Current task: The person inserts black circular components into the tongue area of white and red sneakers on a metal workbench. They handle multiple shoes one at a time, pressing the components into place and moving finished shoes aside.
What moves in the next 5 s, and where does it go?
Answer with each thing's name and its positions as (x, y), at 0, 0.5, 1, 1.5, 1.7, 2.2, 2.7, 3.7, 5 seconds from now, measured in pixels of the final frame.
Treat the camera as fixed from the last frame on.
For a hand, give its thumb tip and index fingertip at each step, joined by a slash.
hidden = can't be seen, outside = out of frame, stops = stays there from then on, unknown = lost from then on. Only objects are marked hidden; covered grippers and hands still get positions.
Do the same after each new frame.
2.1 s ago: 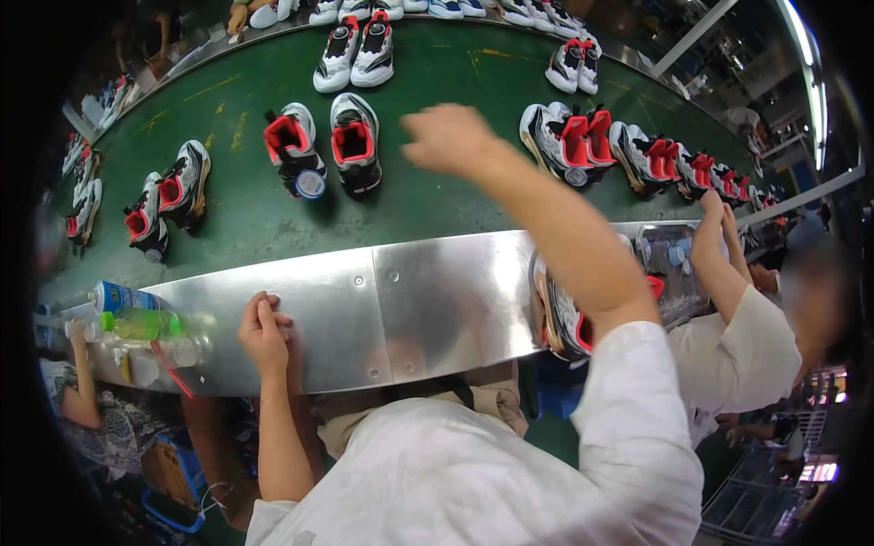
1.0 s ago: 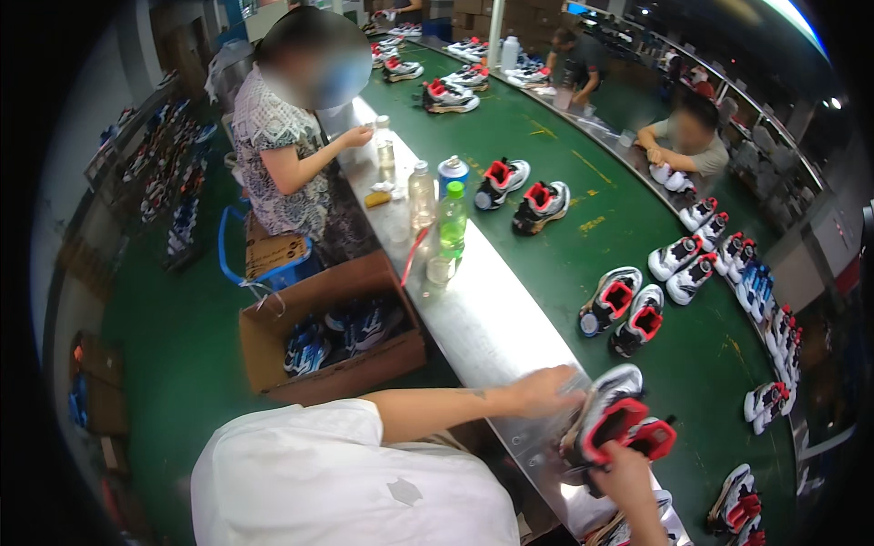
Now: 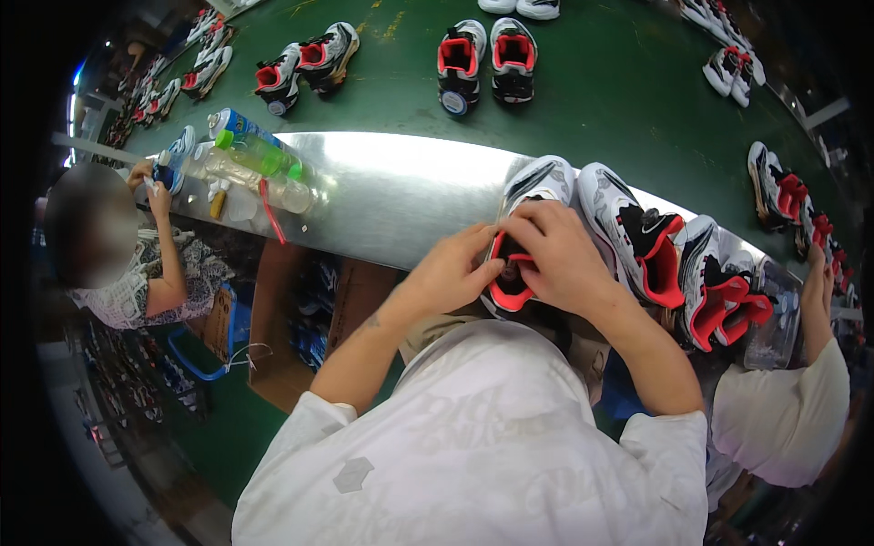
white and red sneaker: (527, 229) (520, 233) (519, 235) (518, 235) (521, 237) (521, 237) (521, 241) (522, 242) (420, 191)
white and red sneaker: (631, 235) (631, 235) (631, 235) (631, 235) (631, 235) (631, 235) (631, 235) (631, 235) (552, 221)
left hand: (497, 266)/(501, 242) (512, 257)/(534, 250) (499, 250)/(489, 215) (499, 247)/(500, 233) (495, 253)/(500, 234) (505, 261)/(503, 207) (506, 266)/(504, 210) (507, 262)/(506, 212) (527, 253)/(529, 240)
right hand: (523, 262)/(501, 228) (541, 265)/(554, 256) (523, 236)/(509, 217) (491, 256)/(512, 246) (511, 254)/(513, 234) (515, 256)/(532, 239) (521, 271)/(541, 257) (507, 262)/(533, 247) (555, 254)/(534, 238)

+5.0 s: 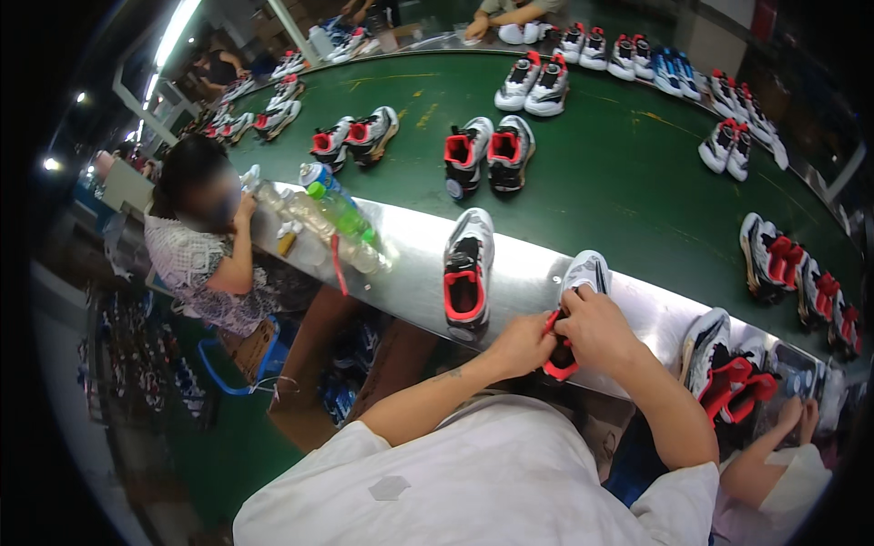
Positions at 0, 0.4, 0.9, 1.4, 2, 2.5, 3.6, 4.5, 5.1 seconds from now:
white and red sneaker: (576, 311) (576, 315) (567, 317) (570, 324) (577, 324) (578, 328) (580, 327) stops
left hand: (551, 336)/(554, 325) (579, 341)/(598, 322) (560, 337)/(562, 284) (553, 334)/(555, 306) (563, 335)/(567, 316) (564, 336)/(571, 311) (567, 349)/(572, 314) (565, 350)/(573, 308) (572, 345)/(574, 311)
right hand: (574, 339)/(558, 323) (574, 351)/(595, 318) (604, 347)/(600, 326) (558, 329)/(574, 322) (572, 340)/(601, 349) (571, 338)/(593, 332) (572, 342)/(594, 333) (568, 331)/(599, 344) (567, 324)/(593, 346)

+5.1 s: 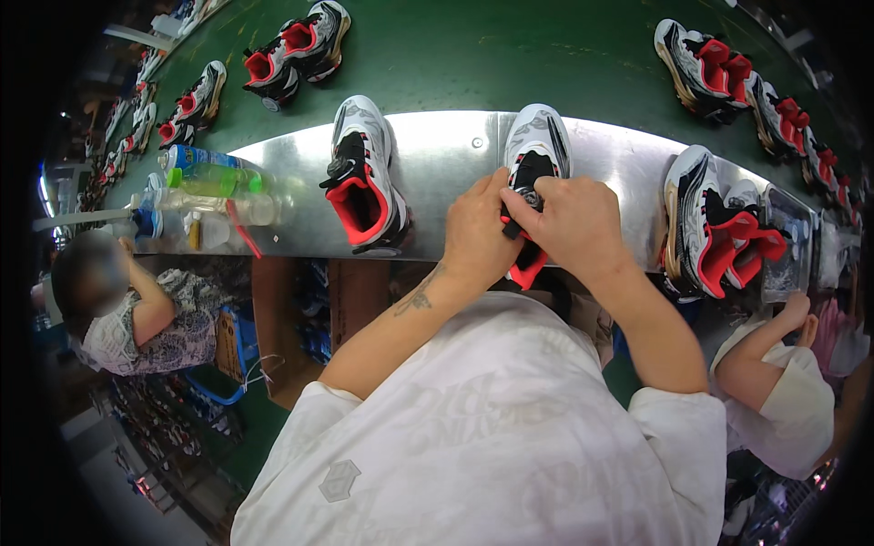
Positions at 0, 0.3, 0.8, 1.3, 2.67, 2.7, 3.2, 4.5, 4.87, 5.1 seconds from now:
white and red sneaker: (363, 176) (363, 176) (363, 176) (429, 144) (391, 32) stops
white and red sneaker: (533, 192) (526, 193) (519, 191) (502, 132) (462, 11) stops
white and red sneaker: (687, 70) (687, 70) (687, 70) (687, 70) (578, 129) (568, 144) (542, 206) (525, 218) stops
white and red sneaker: (728, 75) (728, 75) (728, 75) (728, 75) (652, 155) (647, 163) (652, 189) stops
left hand: (521, 217)/(510, 175) (519, 225)/(511, 169) (391, 206)/(389, 151) (362, 155)/(382, 142) (476, 162)/(466, 145) (505, 173)/(490, 147) (521, 236)/(514, 208) (513, 234)/(495, 185) (500, 225)/(502, 191) (500, 225)/(501, 191)
right hand: (504, 197)/(548, 214) (509, 234)/(542, 201) (485, 279)/(490, 245) (441, 225)/(435, 202) (601, 220)/(599, 176) (595, 236)/(589, 183) (601, 233)/(591, 188) (572, 228)/(545, 196) (522, 236)/(542, 215) (532, 233)/(553, 218)

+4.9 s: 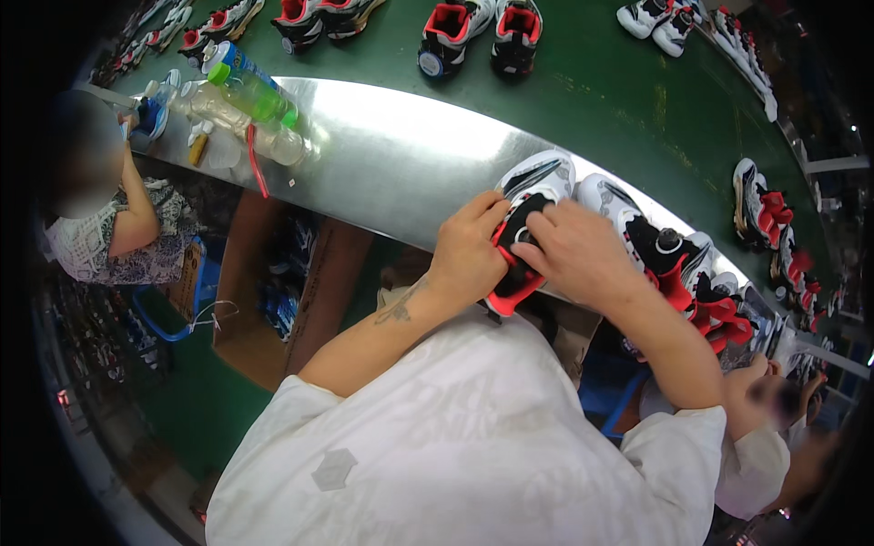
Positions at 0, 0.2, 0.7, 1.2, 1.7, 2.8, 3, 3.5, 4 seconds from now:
white and red sneaker: (526, 229) (527, 229) (526, 231) (527, 231) (523, 232) (521, 231) (515, 217) (440, 161) (440, 161)
white and red sneaker: (639, 240) (639, 240) (639, 240) (639, 240) (639, 240) (639, 240) (639, 240) (636, 242) (576, 229)
left hand: (498, 232)/(510, 203) (498, 232)/(509, 202) (502, 240)/(509, 199) (503, 237)/(513, 196) (496, 243)/(509, 193) (493, 244)/(511, 195) (482, 230)/(498, 192) (424, 195)/(440, 147) (535, 243)/(539, 218)
right hand: (518, 247)/(540, 234) (525, 248)/(546, 240) (521, 249)/(545, 238) (519, 244)/(542, 231) (516, 255)/(538, 246) (514, 264)/(531, 217) (533, 255)/(534, 212) (660, 273)/(641, 246) (566, 248)/(554, 222)

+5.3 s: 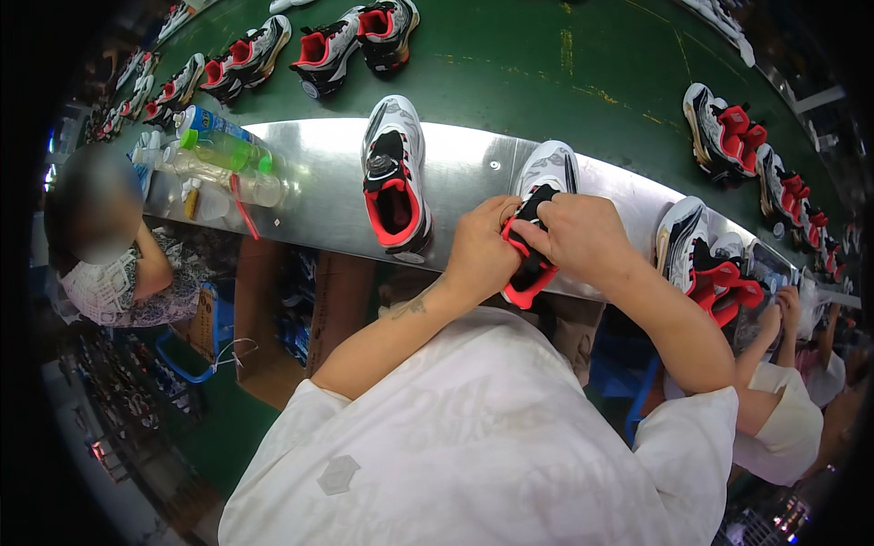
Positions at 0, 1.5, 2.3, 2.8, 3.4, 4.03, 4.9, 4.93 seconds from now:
left hand: (519, 233)/(529, 204) (522, 243)/(529, 209) (519, 246)/(526, 206) (524, 254)/(533, 220) (499, 259)/(500, 232) (502, 269)/(509, 213) (502, 260)/(502, 227) (501, 262)/(499, 229)
right hand: (525, 231)/(548, 223) (540, 252)/(565, 242) (535, 239)/(562, 231) (534, 237)/(564, 238) (550, 261)/(559, 245) (514, 253)/(541, 238) (528, 275)/(549, 210) (529, 271)/(551, 209)

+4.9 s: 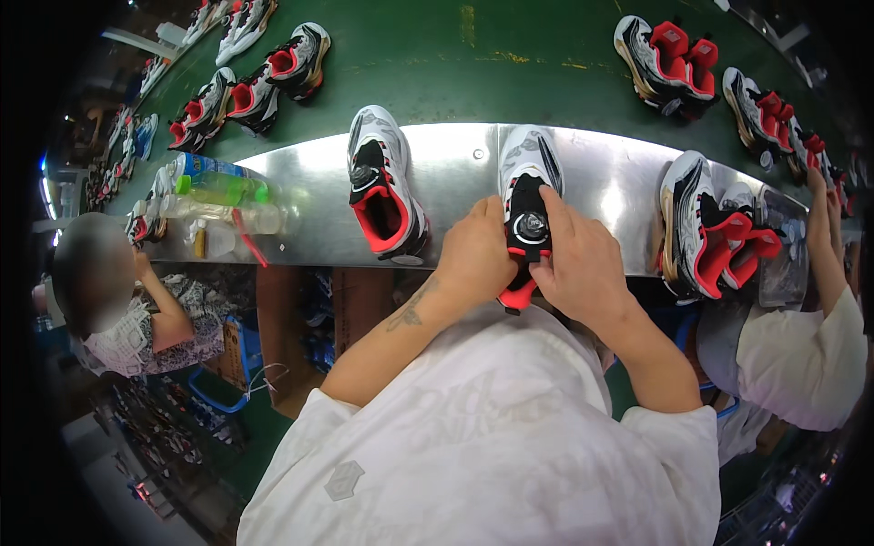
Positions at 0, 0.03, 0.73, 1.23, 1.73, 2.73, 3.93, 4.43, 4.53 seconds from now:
white and red sneaker: (382, 184) (382, 184) (385, 164) (461, 27) (435, 27) stops
white and red sneaker: (527, 216) (528, 216) (439, 141) outside (486, 24) stops
white and red sneaker: (649, 64) (649, 64) (649, 64) (649, 64) (645, 63) (539, 216) (521, 235) stops
white and red sneaker: (694, 72) (694, 72) (694, 72) (694, 72) (687, 59) (670, 194) stops
left hand: (506, 250)/(500, 216) (505, 252)/(497, 219) (369, 176)/(372, 168) (402, 177)/(404, 167) (411, 175)/(408, 165) (521, 237)/(518, 234) (507, 238)/(490, 198) (504, 251)/(507, 230) (505, 250)/(509, 231)
right hand: (532, 261)/(542, 191) (533, 258)/(543, 190) (454, 230)/(407, 197) (510, 95)/(520, 61) (666, 111)/(665, 84) (565, 205)/(536, 166) (582, 229)/(562, 198) (514, 245)/(528, 220) (527, 249)/(534, 225)

